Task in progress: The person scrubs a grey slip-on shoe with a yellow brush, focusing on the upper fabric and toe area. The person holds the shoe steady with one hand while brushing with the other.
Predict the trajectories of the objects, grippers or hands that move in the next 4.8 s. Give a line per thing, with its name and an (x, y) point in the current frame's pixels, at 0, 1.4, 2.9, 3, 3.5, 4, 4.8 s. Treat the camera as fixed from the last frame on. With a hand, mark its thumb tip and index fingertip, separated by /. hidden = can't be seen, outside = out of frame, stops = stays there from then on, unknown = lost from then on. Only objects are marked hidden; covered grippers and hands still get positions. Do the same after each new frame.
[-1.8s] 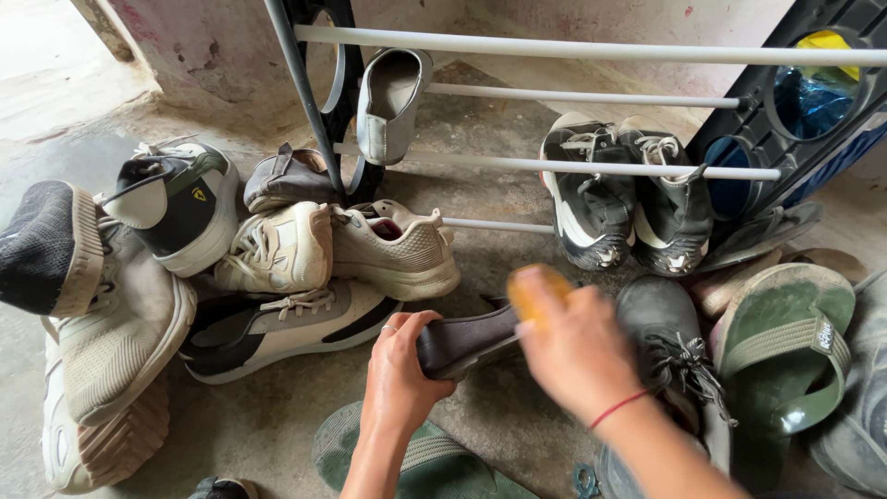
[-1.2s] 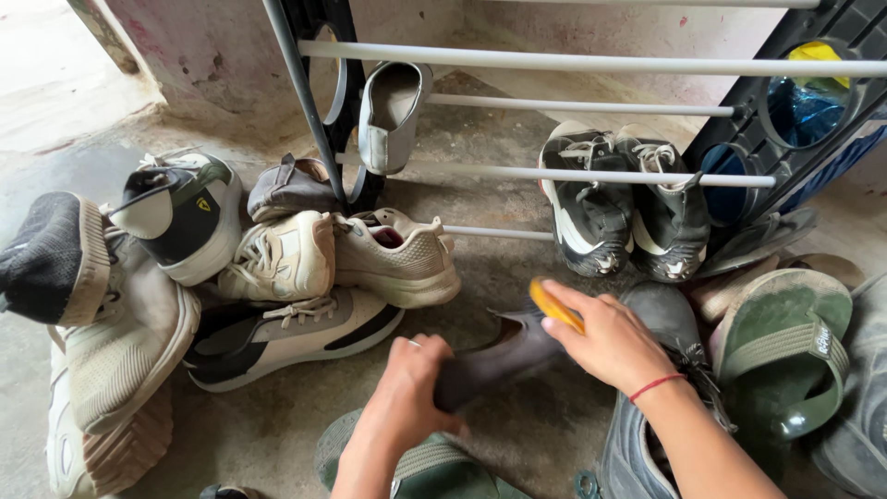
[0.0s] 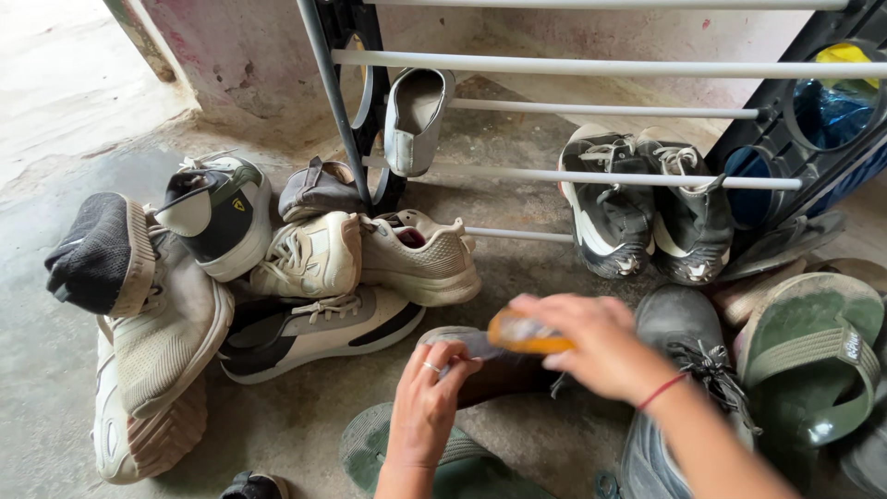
yellow shoe brush: (538, 334) (577, 319) (515, 329) (566, 315) (597, 327) (531, 342) (570, 346)
grey slip-on shoe: (502, 369) (515, 351) (501, 354) (508, 350) (506, 367) (502, 374) (517, 368)
left hand: (464, 377)/(476, 360) (428, 365)/(428, 321) (426, 357)/(425, 337) (418, 350)/(417, 336) (411, 377)/(414, 358) (423, 373)/(426, 359) (480, 405)/(455, 385)
right hand: (550, 365)/(517, 304) (580, 350)/(558, 285) (518, 362)/(502, 292) (557, 342)/(565, 277) (576, 333)/(586, 296) (522, 353)/(528, 307) (552, 341)/(584, 309)

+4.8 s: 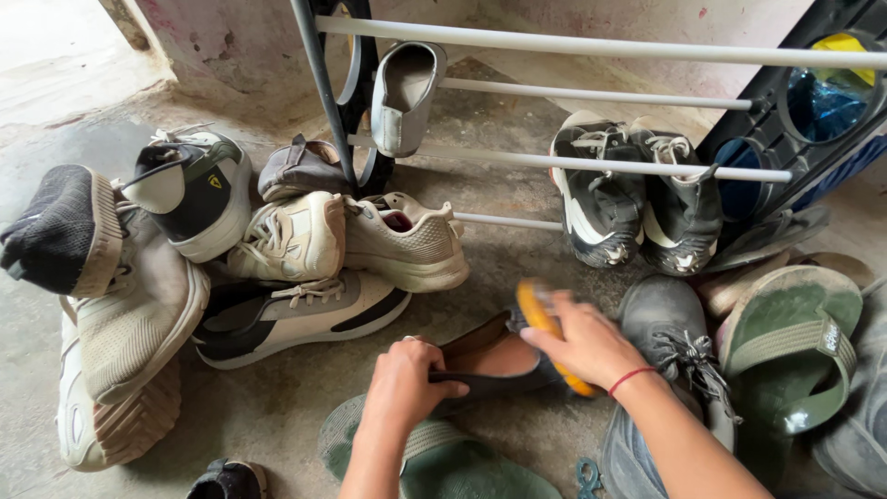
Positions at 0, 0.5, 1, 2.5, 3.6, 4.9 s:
yellow shoe brush: (552, 337) (491, 334) (463, 358) (541, 301) (475, 362) (562, 312)
grey slip-on shoe: (499, 358) (479, 334) (489, 317) (479, 337) (518, 331) (508, 346)
left hand: (461, 395)/(437, 374) (439, 348)/(419, 354) (430, 349)/(415, 339) (444, 350)/(421, 357) (453, 379)/(440, 328) (470, 387)/(450, 343)
right hand: (534, 331)/(566, 301) (487, 355)/(486, 298) (461, 379)/(451, 325) (522, 329)/(523, 276) (466, 392)/(470, 335) (543, 334)/(550, 279)

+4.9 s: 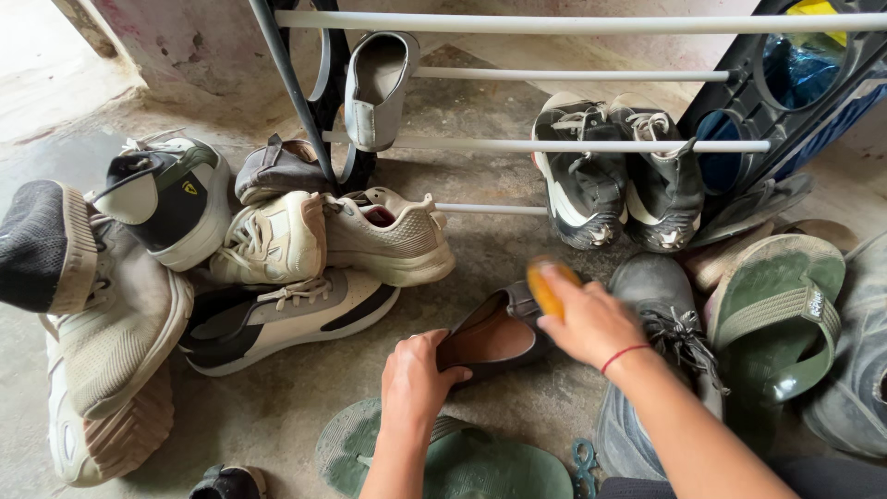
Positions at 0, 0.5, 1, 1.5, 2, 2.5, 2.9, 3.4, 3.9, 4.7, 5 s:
yellow shoe brush: (557, 295) (532, 313) (566, 289) (569, 289) (506, 311) (536, 282) (564, 244) (554, 243) (544, 235) (562, 228) (568, 241)
grey slip-on shoe: (506, 333) (498, 336) (495, 335) (501, 336) (500, 333) (567, 332) stops
grey slip-on shoe: (281, 171) (281, 171) (281, 171) (281, 171) (281, 171) (281, 171) (281, 171) (281, 171) (281, 171) (401, 274) (450, 317)
left hand: (469, 377)/(446, 334) (462, 372)/(441, 330) (456, 368)/(410, 320) (458, 369)/(423, 340) (453, 387)/(439, 359) (530, 425)/(525, 383) (242, 425)/(261, 406) (270, 328)/(257, 283) (280, 189)/(282, 176) (304, 140)/(300, 125) (501, 268)/(499, 236)
right hand: (540, 319)/(544, 263) (517, 326)/(520, 266) (544, 318)/(558, 262) (556, 314)/(570, 253) (511, 332)/(511, 281) (538, 279)/(521, 262) (565, 241)/(550, 227) (551, 249)/(563, 216) (538, 244)/(546, 214) (563, 237)/(561, 204) (570, 254)/(573, 218)

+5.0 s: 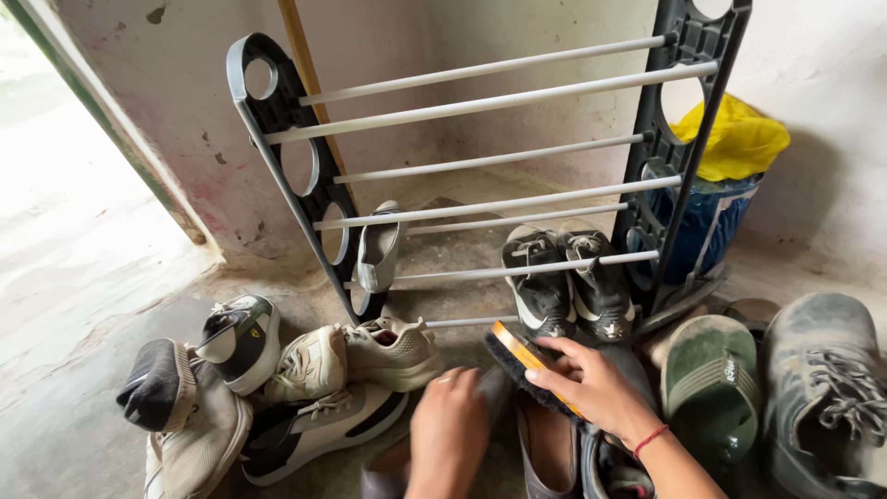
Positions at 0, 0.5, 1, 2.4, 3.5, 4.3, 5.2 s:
yellow shoe brush: (535, 367) (535, 367) (542, 381) (533, 390) (507, 406) (539, 397) (513, 409)
left hand: (479, 394)/(475, 368) outside (346, 437)/(358, 423) (455, 434)/(473, 445) (418, 418)/(471, 417) (463, 444)/(460, 435) (486, 470)/(481, 464)
right hand: (533, 379)/(540, 347) (530, 374)/(537, 351) (535, 392)/(548, 361) (517, 418)/(534, 369) (502, 441)/(522, 411) (519, 429)/(551, 403) (503, 436)/(530, 404)

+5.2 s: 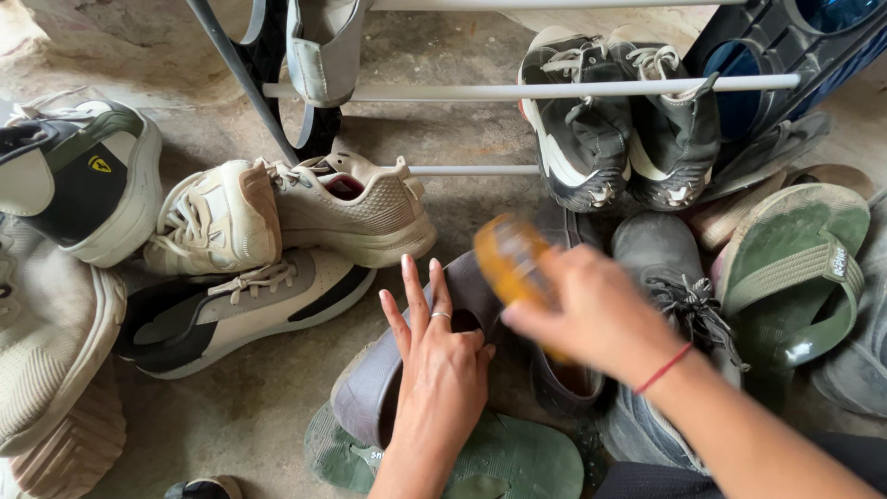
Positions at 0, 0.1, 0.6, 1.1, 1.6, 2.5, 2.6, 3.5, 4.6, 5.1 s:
yellow shoe brush: (525, 280) (513, 319) (552, 255) (560, 249) (493, 290) (510, 301) (556, 266) (527, 288) (519, 269) (525, 283)
grey slip-on shoe: (427, 333) (436, 332) (433, 331) (436, 327) (432, 333) (442, 339) (443, 337) (451, 343) stops
left hand: (486, 357)/(479, 349) (483, 359)/(481, 347) (491, 354)/(482, 347) (488, 353)/(479, 348) (483, 350)/(478, 342) (450, 317)/(448, 319) (449, 317)/(449, 317) (466, 333)/(459, 324) (458, 341)/(456, 328) (459, 343)/(457, 332)
right hand: (513, 315)/(546, 272) (505, 344)/(520, 304) (532, 296)/(569, 268) (535, 282)/(581, 228) (506, 326)/(534, 279) (500, 330)/(527, 294) (537, 303)/(576, 273) (521, 320)/(541, 246) (518, 311)/(499, 254) (533, 331)/(501, 283)

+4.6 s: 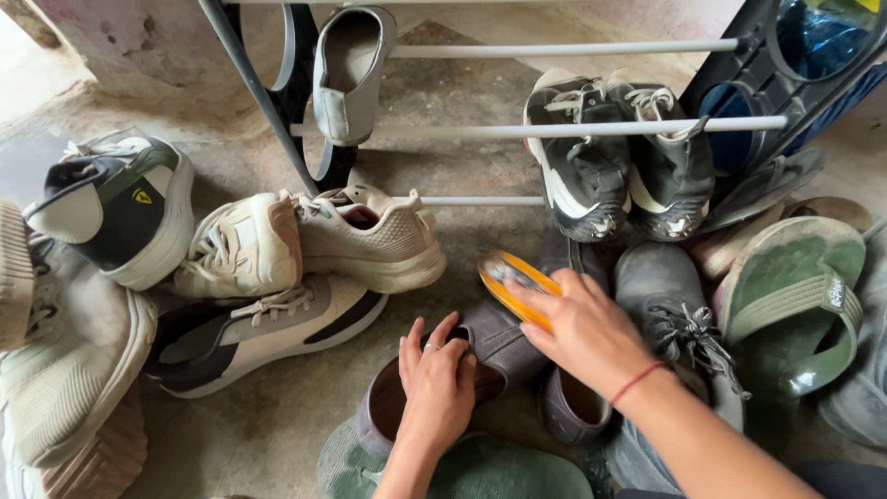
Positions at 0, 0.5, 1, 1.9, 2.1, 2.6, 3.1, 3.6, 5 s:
yellow shoe brush: (527, 292) (533, 306) (553, 320) (557, 325) (516, 301) (536, 310) (564, 323) (544, 319) (528, 311)
right hand: (526, 332)/(508, 278) (540, 352)/(509, 306) (570, 364)/(534, 320) (579, 367)/(544, 327) (519, 339)/(487, 298) (548, 349)/(517, 311) (586, 363)/(548, 329) (564, 355)/(521, 325) (514, 344)/(500, 298)

